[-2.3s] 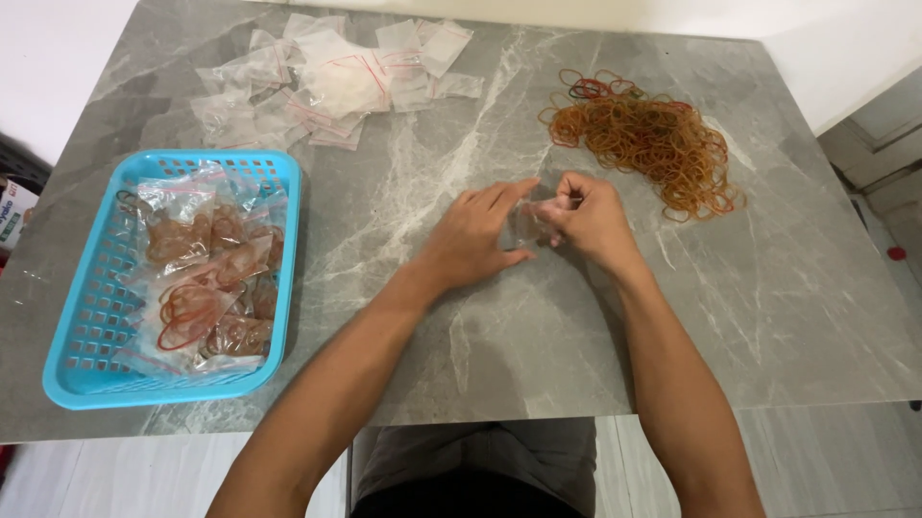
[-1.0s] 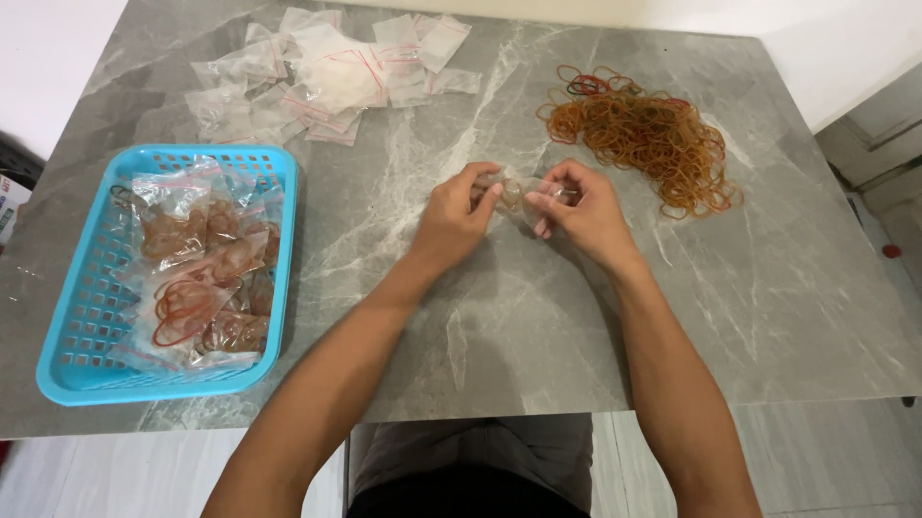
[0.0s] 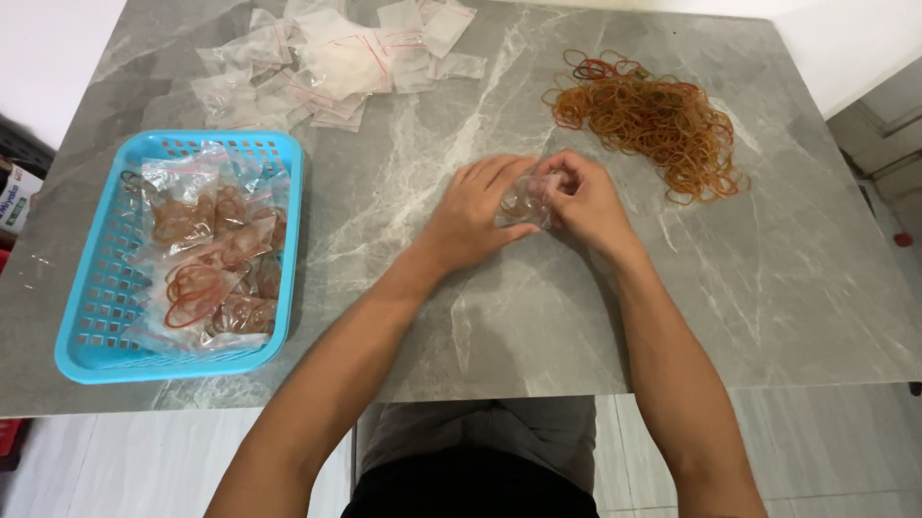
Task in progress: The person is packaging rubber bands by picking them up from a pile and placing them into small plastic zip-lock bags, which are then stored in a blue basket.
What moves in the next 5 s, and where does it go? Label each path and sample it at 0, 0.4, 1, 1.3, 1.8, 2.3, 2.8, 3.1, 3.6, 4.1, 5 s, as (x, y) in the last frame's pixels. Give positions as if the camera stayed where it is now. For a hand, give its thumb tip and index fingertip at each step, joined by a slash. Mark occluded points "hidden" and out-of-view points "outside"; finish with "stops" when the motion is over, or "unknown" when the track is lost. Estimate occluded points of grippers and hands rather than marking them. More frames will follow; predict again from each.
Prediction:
brown rubber band: hidden hidden hidden hidden hidden hidden hidden hidden (634, 159) (614, 141) (550, 170)
left hand: (536, 233)/(537, 162) (538, 221)/(537, 170) (540, 231)/(534, 196) (532, 209)/(544, 172) (533, 220)/(542, 177) (531, 214)/(537, 177) (531, 218)/(538, 177) (530, 216)/(537, 179) (537, 224)/(541, 182) (535, 220)/(540, 178) (529, 212)/(536, 173)
right hand: (536, 189)/(536, 174) (536, 192)/(537, 183) (652, 157)/(662, 142) (654, 157)/(662, 148) (646, 160)/(660, 154) (654, 156)/(666, 142) (629, 167)/(642, 165) (657, 145)/(664, 148) (641, 148)/(648, 131) (618, 132)/(619, 164) (551, 174)/(555, 166)

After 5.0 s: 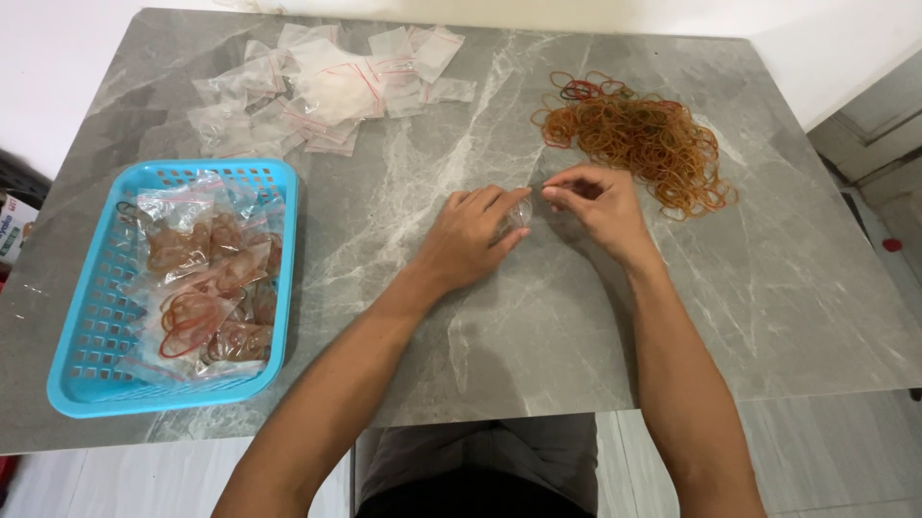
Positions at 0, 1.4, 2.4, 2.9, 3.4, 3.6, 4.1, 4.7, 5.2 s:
brown rubber band: (542, 189) (521, 207) hidden hidden hidden hidden hidden hidden hidden
left hand: (523, 230)/(528, 192) (512, 223)/(521, 170) (495, 218)/(506, 178) (526, 236)/(528, 178) (514, 218)/(513, 178) (508, 220)/(515, 183) (508, 223)/(518, 185) stops
right hand: (543, 193)/(546, 185) (536, 208)/(528, 196) (561, 207)/(540, 183) (524, 212)/(517, 194) (572, 179)/(569, 167) (618, 191)/(622, 179) (613, 192)/(625, 191) (613, 197)/(617, 187) (605, 191)/(608, 179)

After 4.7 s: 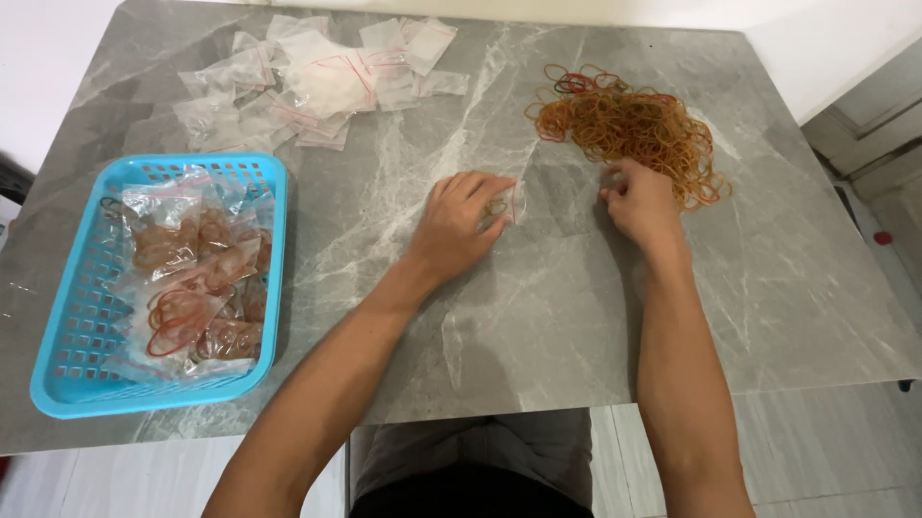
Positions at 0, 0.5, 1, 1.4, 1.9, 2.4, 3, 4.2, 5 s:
clear zip-lock bag with rubber bands: (503, 204) (505, 205) (505, 207) (504, 207) (495, 210) (499, 205) (512, 196) (503, 232) (500, 229)
brown rubber band: (606, 180) (597, 178) (575, 185) (569, 182) (504, 208) (497, 208) hidden hidden hidden
left hand: (502, 217)/(512, 182) (501, 220)/(512, 186) (502, 219)/(517, 186) (502, 219)/(514, 185) (506, 217)/(511, 183) (509, 222)/(512, 183) (510, 209)/(515, 178) (503, 197)/(506, 197) (501, 192)/(499, 196)
right hand: (608, 191)/(612, 181) (599, 185)/(603, 173) (574, 188)/(576, 174) (571, 185)/(570, 176) (510, 216)/(502, 204) (502, 216)/(496, 215) (515, 212)/(509, 204) (513, 206)/(512, 195) (514, 206)/(518, 222)

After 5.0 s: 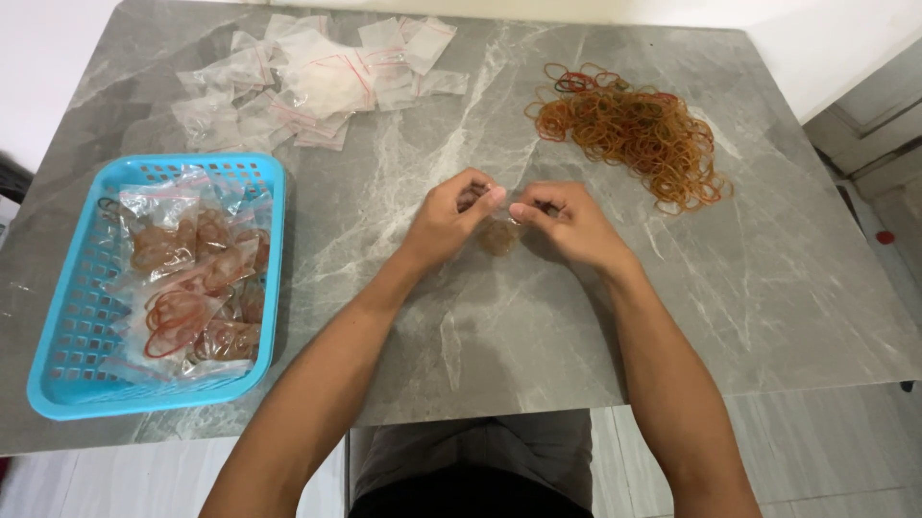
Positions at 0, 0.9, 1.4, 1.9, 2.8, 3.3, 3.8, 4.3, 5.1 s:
clear zip-lock bag with rubber bands: (498, 229) (490, 232) (480, 204) (466, 177) (190, 313) stops
empty clear zip-lock bag: hidden hidden hidden hidden hidden (310, 138) (459, 145) (494, 192) (491, 202)
left hand: (499, 192)/(497, 196) (498, 190)/(491, 204) (468, 166)/(470, 182) (429, 149)/(457, 189) (424, 149)/(437, 154) (440, 156)/(448, 157) (432, 151)/(446, 156) (497, 193)/(487, 176) (488, 194)/(492, 189)
right hand: (512, 206)/(516, 222) (486, 221)/(497, 245) (510, 190)/(501, 214) (491, 162)/(493, 156) (323, 160)/(320, 138) (329, 151)/(325, 146) (460, 167)/(473, 156) (491, 206)/(496, 190) (490, 202)/(493, 199)

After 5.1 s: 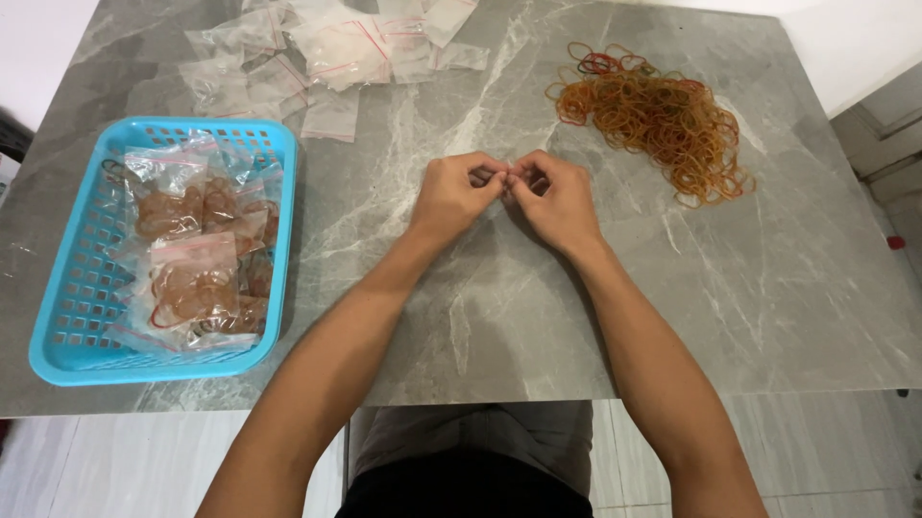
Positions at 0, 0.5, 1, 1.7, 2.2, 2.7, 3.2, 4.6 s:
empty clear zip-lock bag: (507, 181) (510, 181) (506, 173) (515, 180) (513, 187) (519, 187) (525, 161) (522, 190)
left hand: (505, 172)/(510, 167) (509, 183)/(504, 176) (509, 181)/(523, 147) (520, 200)/(533, 153) (525, 206)/(533, 152) (524, 215)/(535, 155) (525, 181)/(507, 133) (541, 225)/(536, 159)
right hand: (506, 181)/(509, 178) (509, 182)/(512, 169) (518, 169)/(520, 160) (517, 184)/(526, 170) (523, 203)/(521, 190) (525, 183)/(531, 176) (548, 163)/(545, 136) (538, 194)/(527, 161)

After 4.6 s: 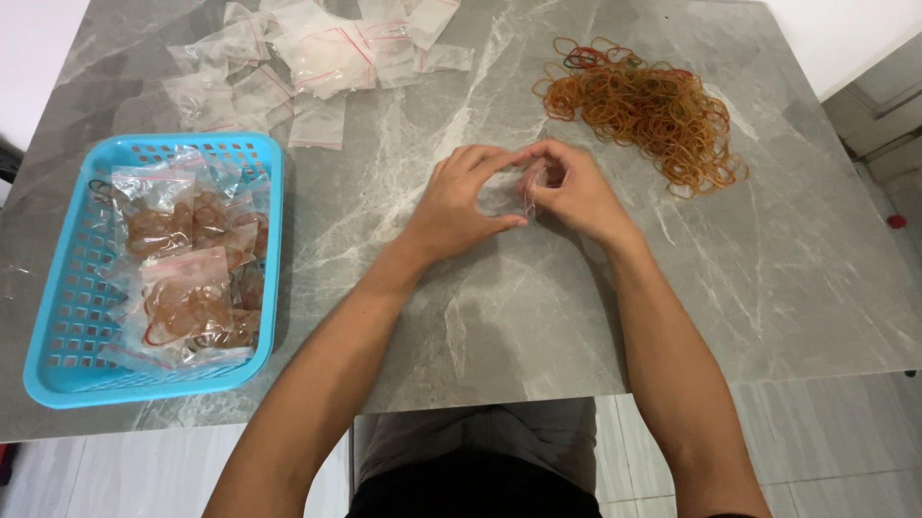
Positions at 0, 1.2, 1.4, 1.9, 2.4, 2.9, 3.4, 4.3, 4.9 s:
left hand: (532, 224)/(524, 158) (531, 232)/(529, 177) (526, 222)/(526, 176) (531, 229)/(529, 168) (521, 213)/(525, 170) (520, 199)/(501, 202) (510, 195)/(498, 201) (538, 234)/(525, 151) (528, 224)/(534, 172)
right hand: (528, 193)/(515, 160) (524, 202)/(513, 160) (526, 196)/(515, 155) (522, 193)/(515, 157) (521, 193)/(512, 158) (515, 185)/(511, 166) (509, 188)/(504, 165) (539, 182)/(533, 153) (530, 199)/(515, 157)

